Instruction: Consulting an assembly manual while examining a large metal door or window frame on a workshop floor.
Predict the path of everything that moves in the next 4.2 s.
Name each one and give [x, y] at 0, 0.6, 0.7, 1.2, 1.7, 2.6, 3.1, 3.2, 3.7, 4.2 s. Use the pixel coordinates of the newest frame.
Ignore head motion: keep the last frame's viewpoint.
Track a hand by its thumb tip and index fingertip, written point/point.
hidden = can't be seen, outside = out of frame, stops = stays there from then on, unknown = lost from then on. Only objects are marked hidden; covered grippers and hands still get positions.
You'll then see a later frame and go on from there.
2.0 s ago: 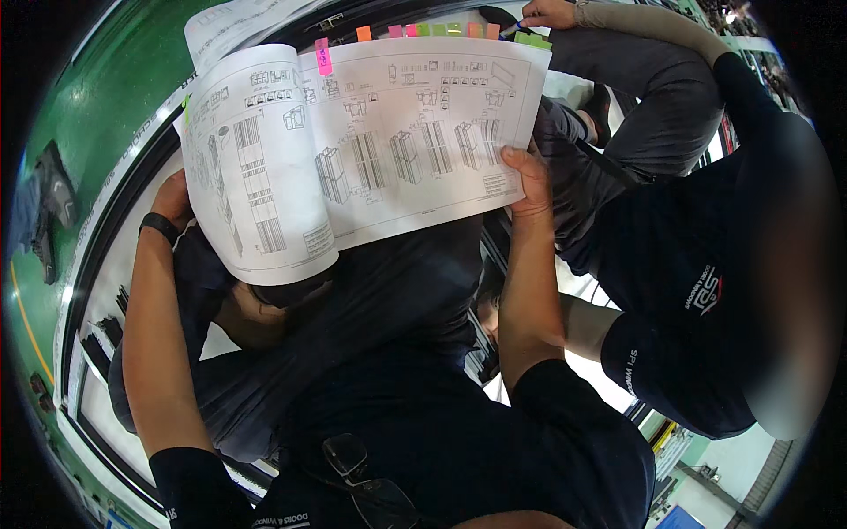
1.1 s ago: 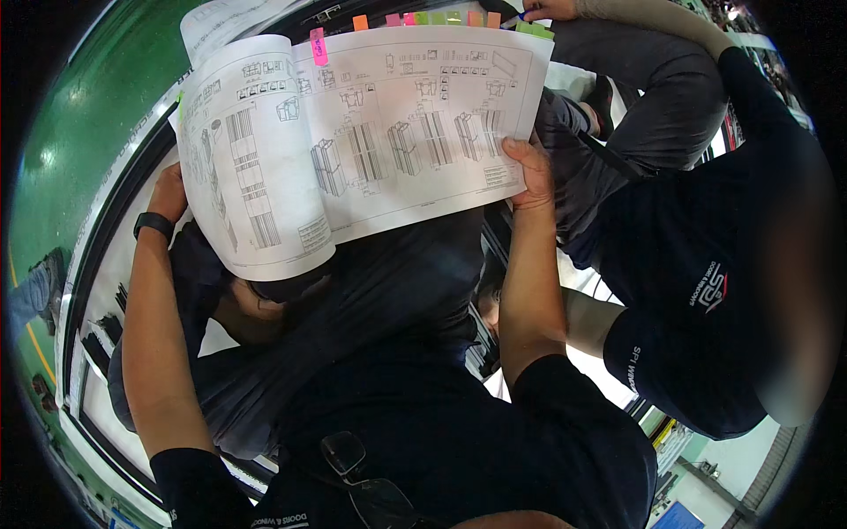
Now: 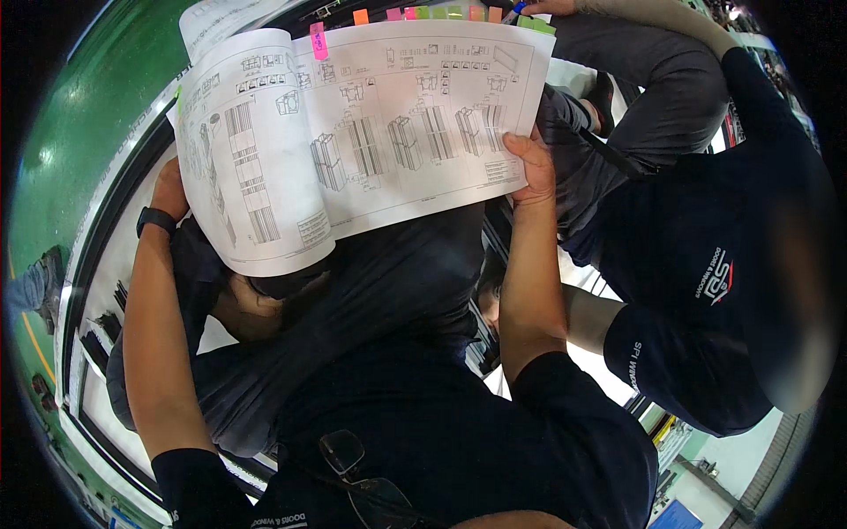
open assembly manual with colored tabs: [356, 132] [355, 132] [353, 132] [361, 133] [347, 133] [362, 116] [351, 127] [351, 128] [349, 130] [343, 130]
left hand: [198, 170]/[200, 160] [198, 172]/[199, 161] [197, 173]/[199, 160] [525, 266]/[543, 147] [625, 378]/[628, 306] [465, 209]/[474, 142] [516, 267]/[526, 200] [464, 229]/[444, 160] [440, 181]/[404, 141] [513, 185]/[500, 137]

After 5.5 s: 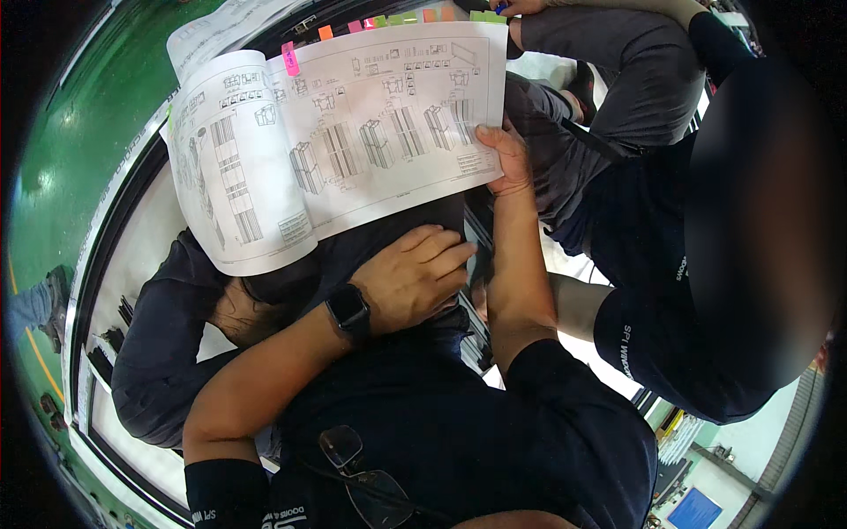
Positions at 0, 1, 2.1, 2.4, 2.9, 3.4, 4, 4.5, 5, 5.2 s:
left hand: [451, 297]/[465, 269] [445, 200]/[421, 133] [459, 191]/[456, 134] [421, 215]/[389, 143] [373, 210]/[339, 148] [390, 214]/[375, 144] [413, 199]/[408, 135] [410, 186]/[402, 139] [435, 177]/[448, 138] [439, 181]/[451, 143]

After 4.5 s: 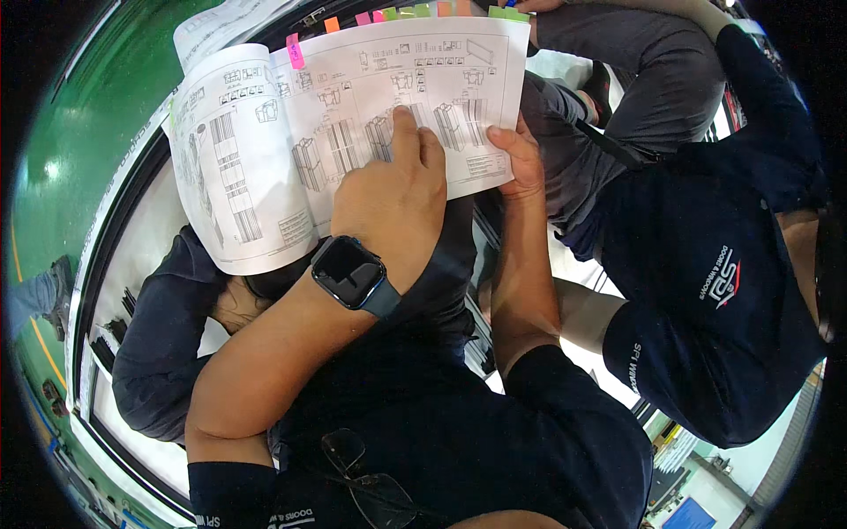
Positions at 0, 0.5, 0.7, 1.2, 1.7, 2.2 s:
left hand: [420, 188]/[413, 138] [446, 178]/[462, 138] [450, 183]/[465, 143] [451, 179]/[465, 141] [458, 188]/[465, 141] [448, 182]/[458, 138]

